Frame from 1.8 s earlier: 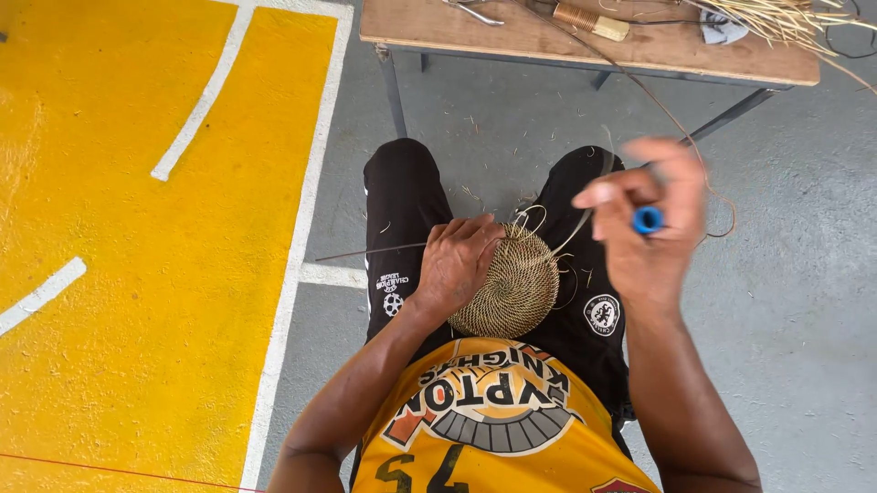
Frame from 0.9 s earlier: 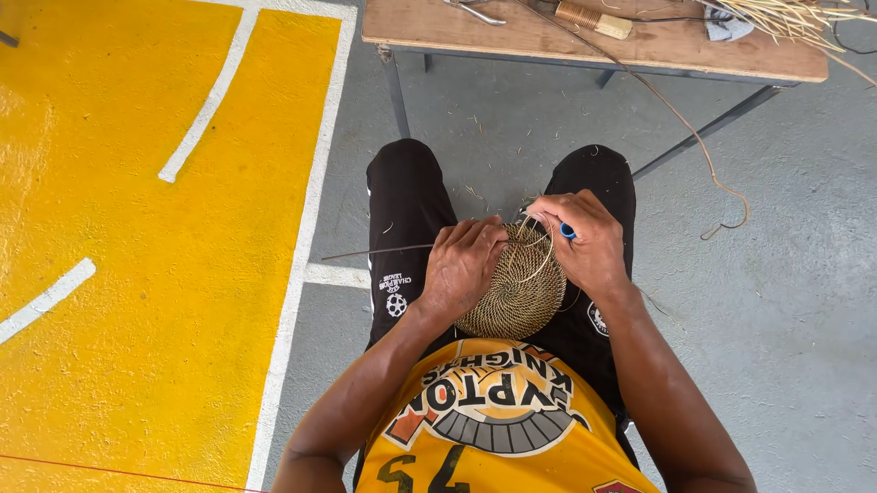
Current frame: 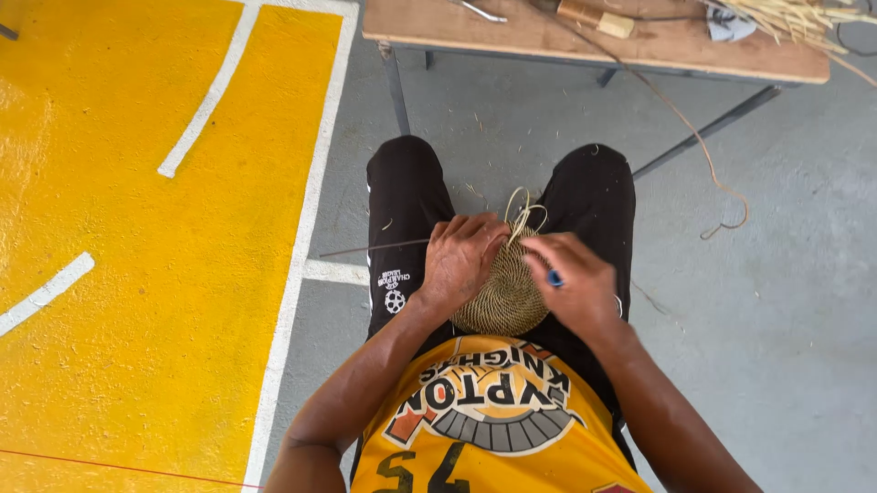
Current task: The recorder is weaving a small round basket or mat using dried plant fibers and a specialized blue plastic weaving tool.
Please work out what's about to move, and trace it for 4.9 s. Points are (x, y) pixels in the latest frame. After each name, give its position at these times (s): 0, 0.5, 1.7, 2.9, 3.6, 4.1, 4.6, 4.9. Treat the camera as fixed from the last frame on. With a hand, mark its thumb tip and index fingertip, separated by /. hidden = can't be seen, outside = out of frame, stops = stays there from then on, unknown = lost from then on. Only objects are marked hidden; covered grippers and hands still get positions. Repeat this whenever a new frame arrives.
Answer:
awl with blue plastic end: (554, 278) (505, 334) (541, 185) hidden (564, 235) (612, 220) (553, 232) (546, 237)
pale weaving fiber strand: (518, 212) (483, 267) (485, 130) (494, 315) (470, 231) (580, 260) (557, 280) (552, 284)
left hand: (499, 240)/(503, 231) (491, 232)/(490, 230) (496, 250)/(517, 232) (481, 224)/(495, 214) (492, 241)/(496, 224) (489, 243)/(496, 227) (494, 244)/(501, 220) (496, 246)/(503, 219)
right hand: (526, 256)/(526, 241) (477, 311)/(478, 306) (508, 177)/(504, 177) outside/(455, 488) (528, 222)/(524, 208) (578, 197)/(577, 189) (515, 229)/(513, 221) (510, 238)/(509, 229)

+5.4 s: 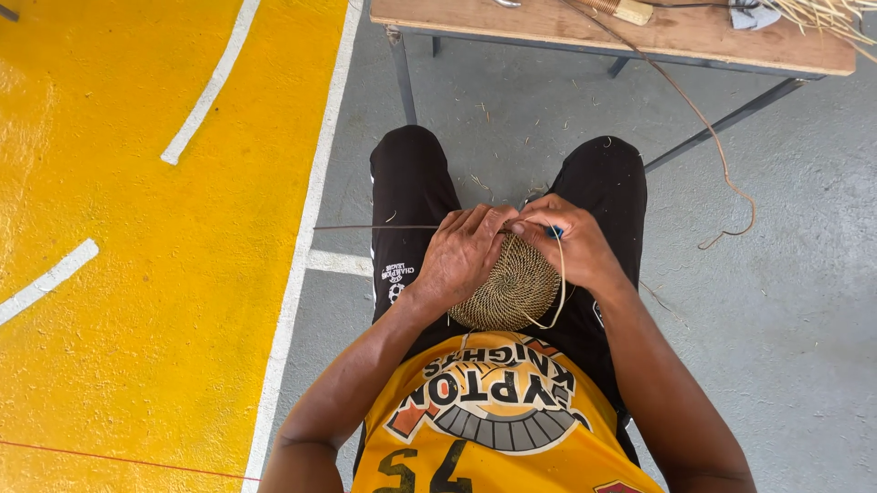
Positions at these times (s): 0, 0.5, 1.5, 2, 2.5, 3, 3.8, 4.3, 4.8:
awl with blue plastic end: (555, 231) (554, 236) (562, 256) (563, 258) (568, 254) (565, 254) (562, 226) (566, 236) (585, 236)
pale weaving fiber strand: (562, 278) (558, 280) (535, 285) (538, 287) (544, 289) (542, 288) (538, 239) (575, 256) (537, 199)
left hand: (502, 233)/(507, 210) (500, 233)/(505, 215) (506, 239)/(480, 225) (488, 242)/(480, 213) (494, 238)/(486, 234) (499, 245)/(486, 247) (502, 233)/(506, 224) stops
right hand: (515, 233)/(510, 224) (515, 237)/(512, 224) (531, 239)/(546, 236) (532, 240)/(546, 239) (533, 240)/(544, 235) (530, 239)/(545, 236) (534, 213)/(534, 209) (531, 230)/(531, 215) (520, 249)/(524, 243)

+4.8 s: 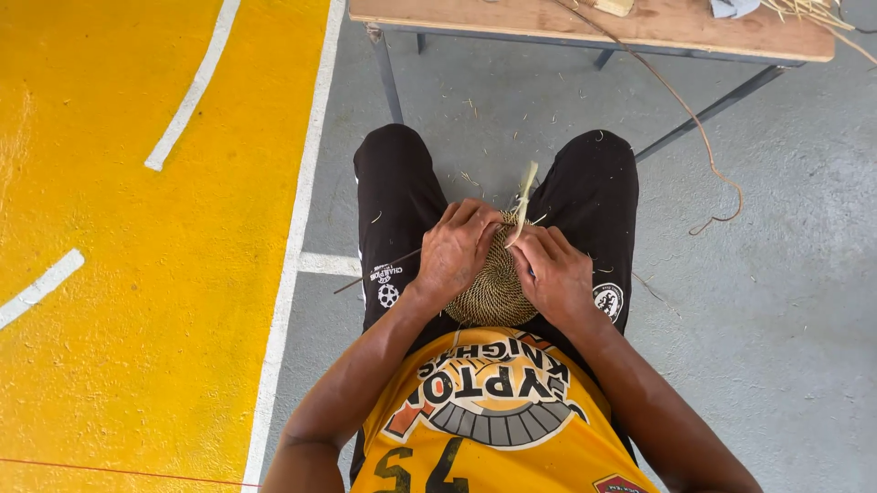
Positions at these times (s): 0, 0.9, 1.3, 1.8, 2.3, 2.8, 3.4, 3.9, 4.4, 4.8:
awl with blue plastic end: (574, 232) (607, 230) (630, 283) (515, 254) (573, 278) (784, 365) (559, 218) (553, 217) (550, 216) (544, 216)
pale weaving fiber strand: (525, 196) (529, 164) (518, 163) (507, 160) (499, 190) (588, 285) (528, 253) (551, 265) (533, 257) (541, 257)
left hand: (494, 227)/(495, 219) (488, 237)/(514, 224) (488, 236)/(510, 221) (488, 232)/(505, 218) (489, 232)/(507, 216) (487, 230)/(493, 221) (489, 231)/(500, 204) (490, 230)/(499, 206) (491, 232)/(489, 222) (489, 228)/(490, 219)
right hand: (509, 247)/(513, 240) (584, 231)/(588, 227) (630, 298)/(628, 284) (498, 242)/(504, 230) (538, 256)/(540, 247) (762, 328)/(757, 306) (521, 208)/(519, 198) (520, 215)/(517, 208) (513, 217)/(511, 215) (511, 221)/(511, 220)

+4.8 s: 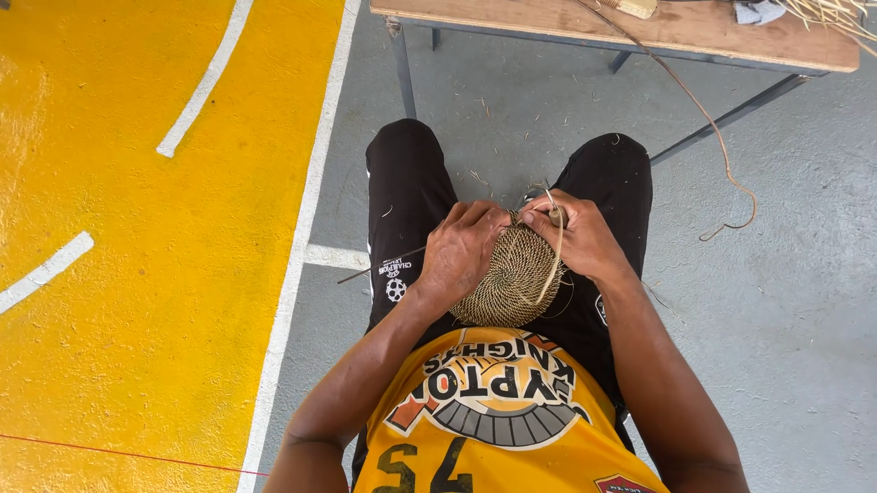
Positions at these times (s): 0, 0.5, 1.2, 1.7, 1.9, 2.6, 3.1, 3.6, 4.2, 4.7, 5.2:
awl with blue plastic end: (558, 216) (555, 222) (557, 227) (556, 248) (533, 253) (526, 249) (528, 266) (541, 244) (555, 219) (565, 217) (555, 221)
pale weaving fiber strand: (554, 257) (542, 259) (550, 175) (515, 158) (517, 162) (517, 165) (519, 183) (495, 293) (518, 243) (546, 243) (530, 235)
left hand: (503, 227)/(504, 218) (502, 230)/(508, 218) (510, 233)/(512, 223) (502, 228)/(521, 220) (500, 229)/(519, 219) (498, 227)/(513, 214) stops
right hand: (525, 220)/(524, 219) (522, 224)/(521, 218) (535, 215)/(539, 208) (535, 223)/(545, 224) (517, 235)/(524, 231) (515, 237)/(519, 230) (512, 252)/(508, 233) (454, 383)/(451, 367) (527, 212)/(523, 197) (530, 211)/(531, 200) (524, 217)/(525, 197)

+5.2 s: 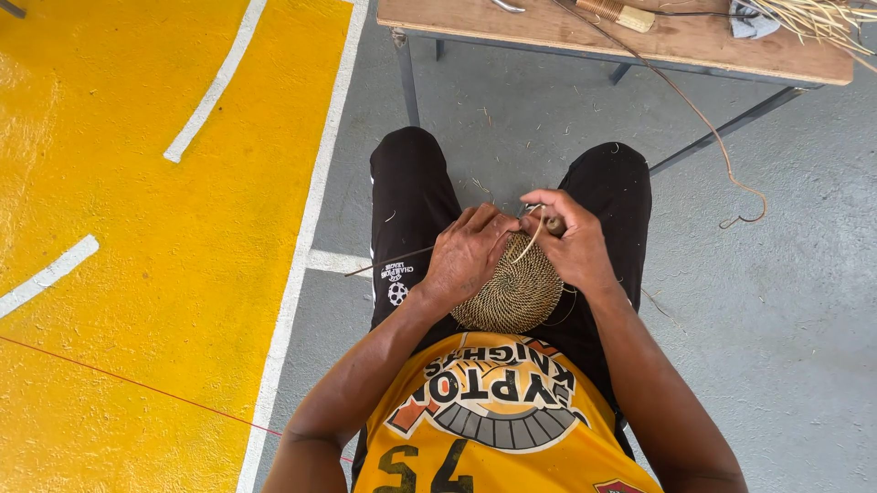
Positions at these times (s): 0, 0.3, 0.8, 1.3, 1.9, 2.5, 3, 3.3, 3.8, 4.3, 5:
small round woven basket: (510, 279) (504, 278) (505, 269) (502, 283) (514, 280) (491, 280) (505, 280) (507, 280) (509, 280) (507, 280) (496, 287)
awl with blue plastic end: (555, 225) (564, 252) hidden hidden (548, 212) (549, 215) (549, 218) (560, 222) (563, 221) (555, 228) hidden
pale weaving fiber strand: (530, 238) (530, 226) (496, 258) (504, 200) (526, 160) (523, 187) (516, 233) (527, 230) (536, 237) (525, 232) (529, 218)
left hand: (509, 235)/(512, 222) (504, 233)/(503, 226) (500, 223)/(494, 225) (502, 230)/(504, 219) (496, 236)/(520, 219) (497, 238)/(516, 215) (499, 244)/(518, 224) (505, 238)/(515, 220) (508, 237)/(517, 218) (507, 234)/(508, 223) (507, 233)/(503, 229)
right hand: (524, 221)/(525, 201) (537, 229)/(541, 218) (498, 292)/(492, 290) (516, 251)/(519, 241) (525, 210)/(524, 202) (514, 263)/(499, 268) (525, 210)/(519, 190) (530, 222)/(524, 212) (529, 219)/(525, 214) (521, 231)/(520, 221) (504, 266)/(511, 236)

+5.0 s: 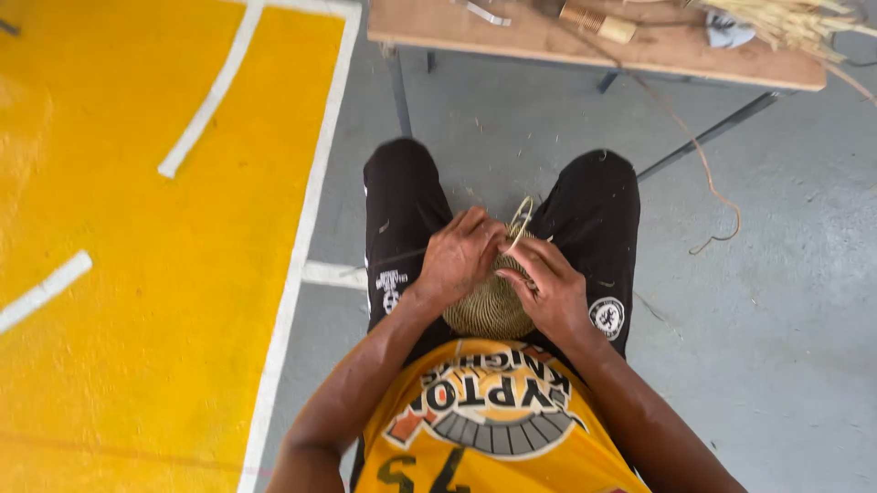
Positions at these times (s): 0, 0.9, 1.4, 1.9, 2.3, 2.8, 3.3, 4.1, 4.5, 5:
small round woven basket: (491, 292) (490, 285) (495, 278) (497, 277) (499, 277) (500, 276) (494, 282) (498, 283) (497, 282) (490, 286)
awl with blue plastic end: hidden (550, 253) (553, 260) (550, 260) (555, 260) (553, 256) (556, 257) (553, 240) (551, 223) hidden
pale weaving fiber strand: (521, 223) (522, 233) (538, 242) (536, 239) (535, 238) (527, 233) (529, 233) (546, 178) (526, 180) (518, 195)
left hand: (500, 239)/(496, 235) (504, 235)/(500, 230) (489, 247)/(460, 237) (500, 243)/(469, 225) (473, 243)/(466, 211) (486, 248)/(470, 252) (494, 233)/(486, 228) (505, 238)/(497, 235) (490, 240)/(523, 230) (488, 237)/(515, 227)
right hand: (498, 270)/(504, 241) (527, 245)/(533, 230) (523, 250)/(532, 248) (526, 248)/(536, 251) (530, 248)/(539, 251) (528, 244)/(538, 249) (525, 250)/(531, 244) (533, 230)/(535, 225) (522, 226)/(526, 224) (512, 247)/(516, 244)

